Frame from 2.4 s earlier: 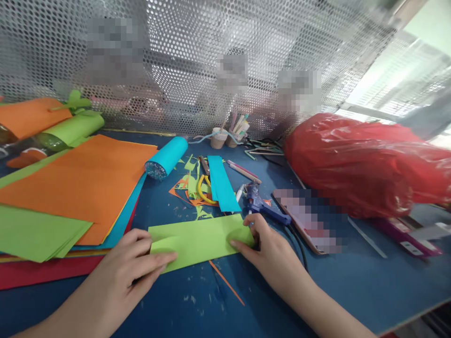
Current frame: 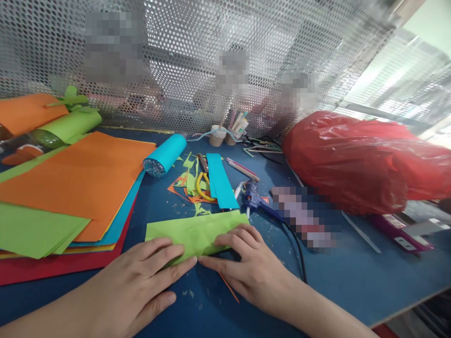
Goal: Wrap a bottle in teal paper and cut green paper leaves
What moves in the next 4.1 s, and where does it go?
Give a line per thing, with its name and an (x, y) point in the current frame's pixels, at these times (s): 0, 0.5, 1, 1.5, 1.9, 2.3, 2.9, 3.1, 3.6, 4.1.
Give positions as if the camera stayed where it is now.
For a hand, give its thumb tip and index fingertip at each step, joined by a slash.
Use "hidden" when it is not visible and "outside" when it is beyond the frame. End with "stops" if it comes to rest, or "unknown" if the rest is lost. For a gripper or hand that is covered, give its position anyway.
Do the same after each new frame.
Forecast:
left hand: (173, 290)/(198, 262) (171, 294)/(197, 263) (168, 293)/(191, 266) (156, 268)/(161, 281) (152, 263)/(151, 281) (156, 268)/(159, 272) (164, 299)/(191, 265) (165, 300)/(193, 266) (167, 297)/(190, 266) (165, 294)/(186, 266)
right hand: (220, 264)/(198, 258) (237, 258)/(220, 257) (252, 247)/(239, 254) (257, 242)/(246, 252) (259, 244)/(247, 252) (258, 242)/(249, 253) (217, 286)/(200, 259) (220, 278)/(206, 259) (248, 244)/(243, 256) (253, 243)/(256, 265)

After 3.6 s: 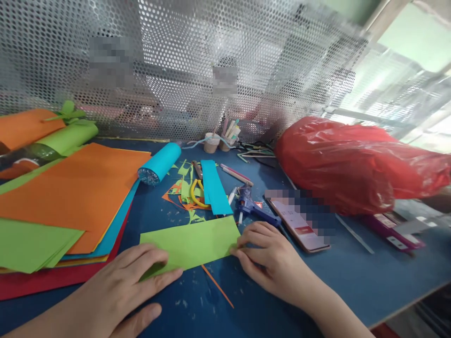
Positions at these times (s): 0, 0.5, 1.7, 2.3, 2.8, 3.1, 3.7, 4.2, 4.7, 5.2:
creased lime green paper sheet: (190, 244) (191, 244) (191, 247) (189, 248) (192, 248) (189, 248) (204, 214) (195, 207) (192, 210) (195, 196)
left hand: (159, 307)/(183, 274) (157, 303)/(178, 274) (155, 274)/(176, 256) (151, 278)/(185, 273) (154, 273)/(170, 264) (156, 266)/(167, 244) (167, 200)/(174, 176) (164, 164)/(174, 162) (155, 145)/(170, 157) (187, 186)/(192, 184)
right hand: (240, 249)/(236, 261) (244, 248)/(248, 270) (221, 265)/(206, 248) (211, 289)/(193, 270) (227, 260)/(227, 267) (224, 256)/(216, 233) (226, 251)/(229, 228) (211, 201)/(205, 193) (202, 196)/(200, 183) (205, 186)/(207, 175)

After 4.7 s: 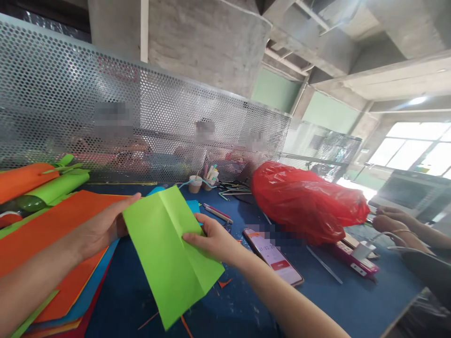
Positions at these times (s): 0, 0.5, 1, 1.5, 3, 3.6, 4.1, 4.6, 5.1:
creased lime green paper sheet: (173, 252) (176, 238) (153, 241) (146, 237) (150, 244) (151, 244) (149, 240) stops
yellow and red handled scissors: (179, 226) (179, 226) (179, 226) (179, 226) (179, 226) (179, 226) (179, 226) (184, 237) (186, 216)
flat teal paper strips: (194, 207) (194, 207) (194, 207) (194, 217) (189, 218) stops
left hand: (145, 195)/(156, 203) (169, 228)/(174, 226) (141, 235)/(145, 233) (136, 235)/(139, 229) (145, 237)/(145, 240) (141, 240)/(145, 240) (140, 237)/(144, 234) stops
right hand: (180, 237)/(181, 225) (185, 227)/(187, 216) (194, 230)/(188, 229) (183, 246)/(190, 237) unknown

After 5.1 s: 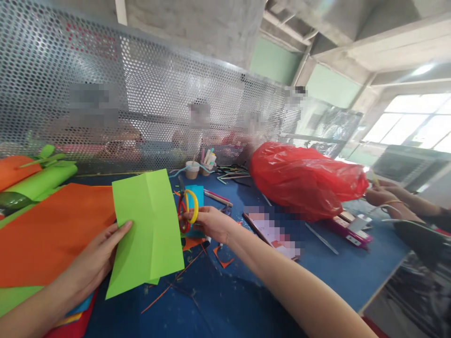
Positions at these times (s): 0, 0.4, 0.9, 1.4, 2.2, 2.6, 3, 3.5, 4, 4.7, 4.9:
creased lime green paper sheet: (146, 231) (144, 227) (122, 201) (114, 199) stops
yellow and red handled scissors: (185, 202) (196, 201) (183, 218) (168, 246) (166, 244) (166, 244) (166, 240) stops
left hand: (136, 228)/(140, 221) (135, 226)/(139, 217) (111, 207)/(113, 201) (103, 205)/(107, 202) (107, 209)/(111, 208) (108, 207)/(111, 207) (106, 207)/(110, 205) (103, 205)/(109, 202) stops
right hand: (180, 212)/(183, 218) (183, 209)/(189, 213) (186, 208)/(185, 246) (167, 251)/(181, 281) (167, 254)/(179, 282) (165, 252)/(183, 279) (164, 250)/(181, 272) (162, 250)/(185, 267) (160, 253)/(183, 264) (159, 252)/(184, 263) (161, 249)/(181, 264)

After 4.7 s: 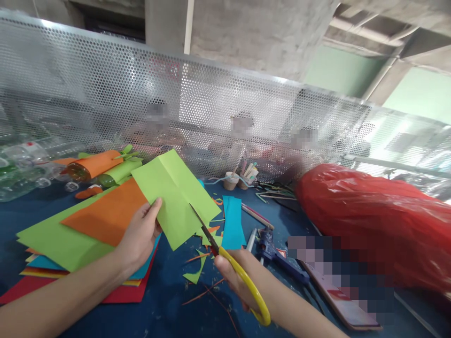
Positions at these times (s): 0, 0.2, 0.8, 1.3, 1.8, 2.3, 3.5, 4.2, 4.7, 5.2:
creased lime green paper sheet: (174, 198) (174, 198) (184, 202) (183, 199) (183, 199) (183, 200) (182, 201) (187, 205) (192, 210) (192, 210)
left hand: (169, 199)/(170, 199) (169, 199)/(170, 200) (176, 204)/(179, 208) (177, 205)/(179, 205) (177, 204)/(179, 205) (176, 203)/(179, 204) (174, 202)/(179, 204) (178, 206)/(182, 208) (182, 210)/(185, 215) (183, 210)/(184, 214)
right hand: (212, 256)/(228, 276) (213, 254)/(223, 275) (224, 253)/(226, 291) (221, 257)/(224, 280) (220, 256)/(228, 275) (220, 253)/(227, 272) (218, 253)/(227, 273) (221, 254)/(216, 282) (221, 250)/(214, 281) (222, 249)/(217, 284)

